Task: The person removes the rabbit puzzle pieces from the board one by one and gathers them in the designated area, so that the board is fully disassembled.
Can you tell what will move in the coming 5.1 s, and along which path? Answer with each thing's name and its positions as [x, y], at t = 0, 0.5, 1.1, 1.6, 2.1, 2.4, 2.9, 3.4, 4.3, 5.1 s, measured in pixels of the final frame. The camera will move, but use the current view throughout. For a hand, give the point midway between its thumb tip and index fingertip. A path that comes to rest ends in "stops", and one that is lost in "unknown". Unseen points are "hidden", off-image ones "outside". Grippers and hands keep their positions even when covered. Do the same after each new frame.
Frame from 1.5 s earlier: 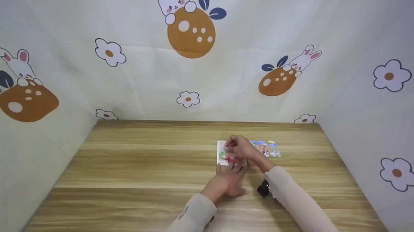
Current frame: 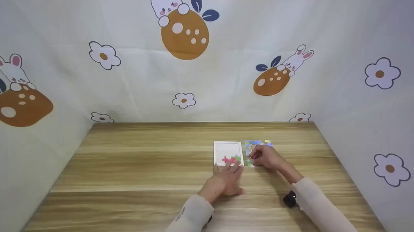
red puzzle piece: [228, 160] [228, 160] [228, 160] [228, 160] [229, 161] [228, 160] [229, 158] [248, 151] [260, 162] [258, 162]
right hand: [249, 162] [247, 158] [237, 153] [230, 156] [230, 160] [230, 160] [230, 156] [249, 151] [262, 161] [261, 162]

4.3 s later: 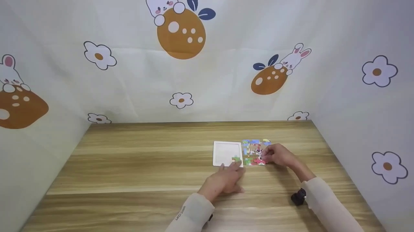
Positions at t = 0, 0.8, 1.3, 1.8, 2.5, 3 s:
left hand: [242, 182] [237, 175] [216, 171] [212, 174] stops
right hand: [260, 160] [259, 161] [246, 157] [235, 160] [233, 159] [238, 153]

